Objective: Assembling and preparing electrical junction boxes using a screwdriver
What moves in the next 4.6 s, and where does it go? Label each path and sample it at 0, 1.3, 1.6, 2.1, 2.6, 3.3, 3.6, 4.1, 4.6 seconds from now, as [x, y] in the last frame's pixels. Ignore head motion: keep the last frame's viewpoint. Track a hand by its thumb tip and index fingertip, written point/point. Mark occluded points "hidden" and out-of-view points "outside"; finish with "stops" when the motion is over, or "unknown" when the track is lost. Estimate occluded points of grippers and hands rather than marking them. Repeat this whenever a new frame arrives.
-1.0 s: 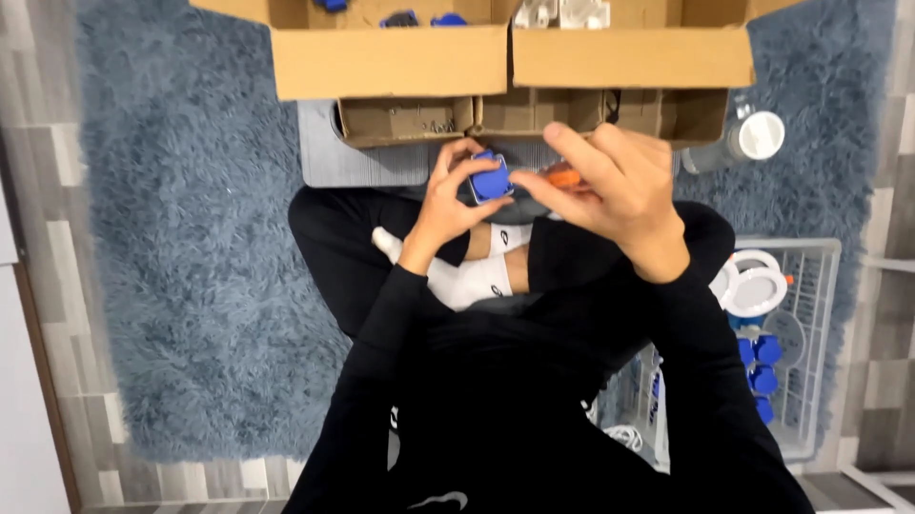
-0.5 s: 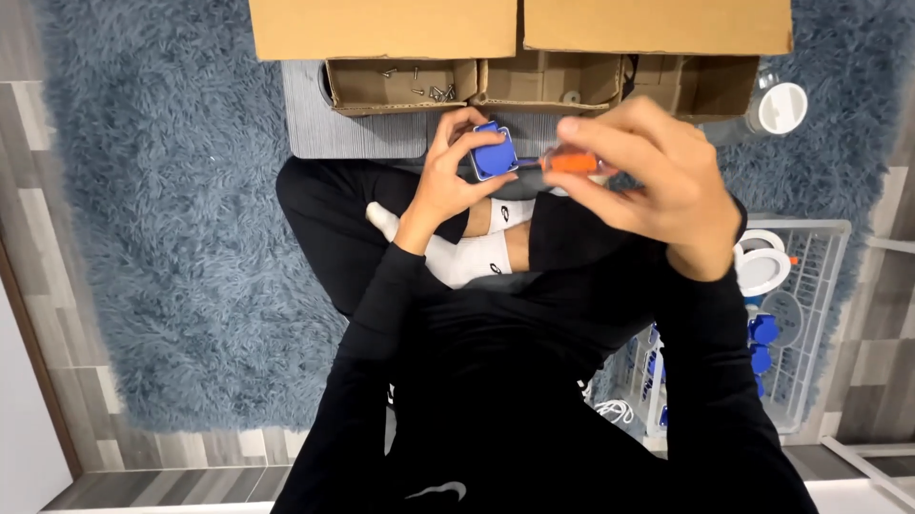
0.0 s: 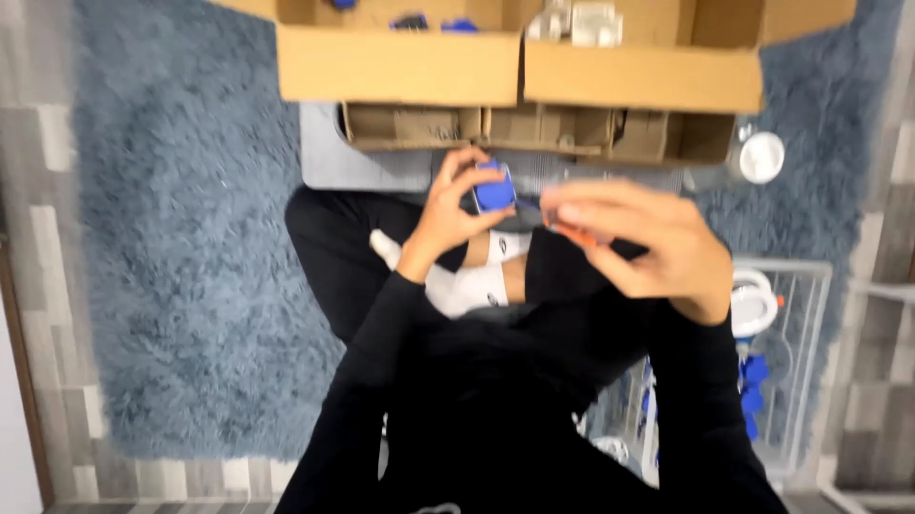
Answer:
orange-handled screwdriver: [563, 226] [533, 157] [505, 147] [572, 158] [585, 180] [582, 192] [533, 207] [402, 180] [423, 159]
small metal screw: hidden hidden hidden [437, 146] [439, 183] [441, 208] hidden hidden hidden
left hand: [511, 215]/[502, 180] [511, 220]/[503, 183] [509, 221]/[497, 177] [399, 168]/[401, 146] [435, 190]/[436, 173] [464, 213]/[462, 187] [515, 243]/[520, 201] [421, 191]/[368, 148] [440, 170]/[397, 121]
right hand: [577, 235]/[559, 205] [551, 169]/[586, 149] [510, 158]/[533, 140] [607, 165]/[642, 145] [640, 182]/[674, 163] [617, 193]/[659, 155] [520, 217]/[542, 161] [475, 207]/[495, 172] [470, 200]/[487, 178]

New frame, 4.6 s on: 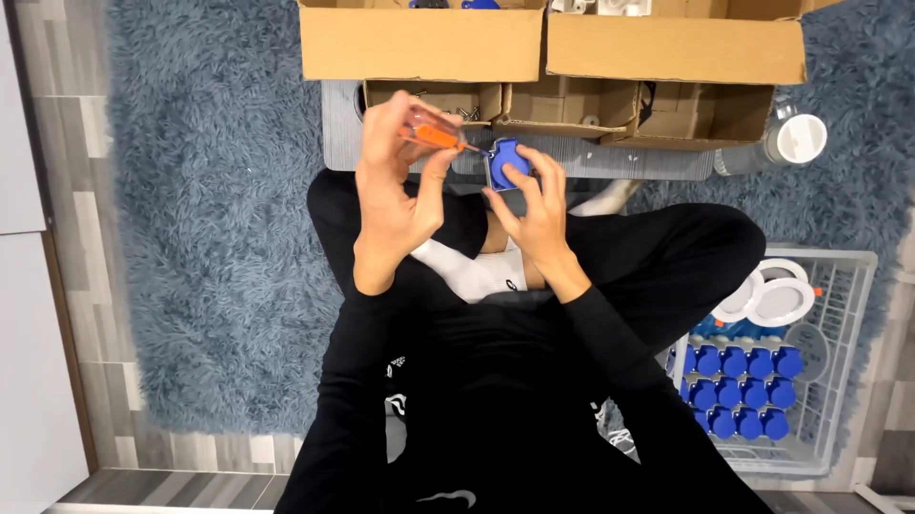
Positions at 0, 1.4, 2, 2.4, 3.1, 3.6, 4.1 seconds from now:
orange-handled screwdriver: [439, 137] [497, 127] [503, 130] [497, 127] [502, 132] [498, 126] [497, 125]
junction box with blue socket lid: [509, 164] [510, 181] stops
left hand: [457, 151]/[412, 94] [519, 143]/[517, 87] [505, 132]/[526, 89] [511, 137]/[524, 89] [522, 147]/[521, 90] [517, 141]/[517, 82] [507, 135]/[517, 88]

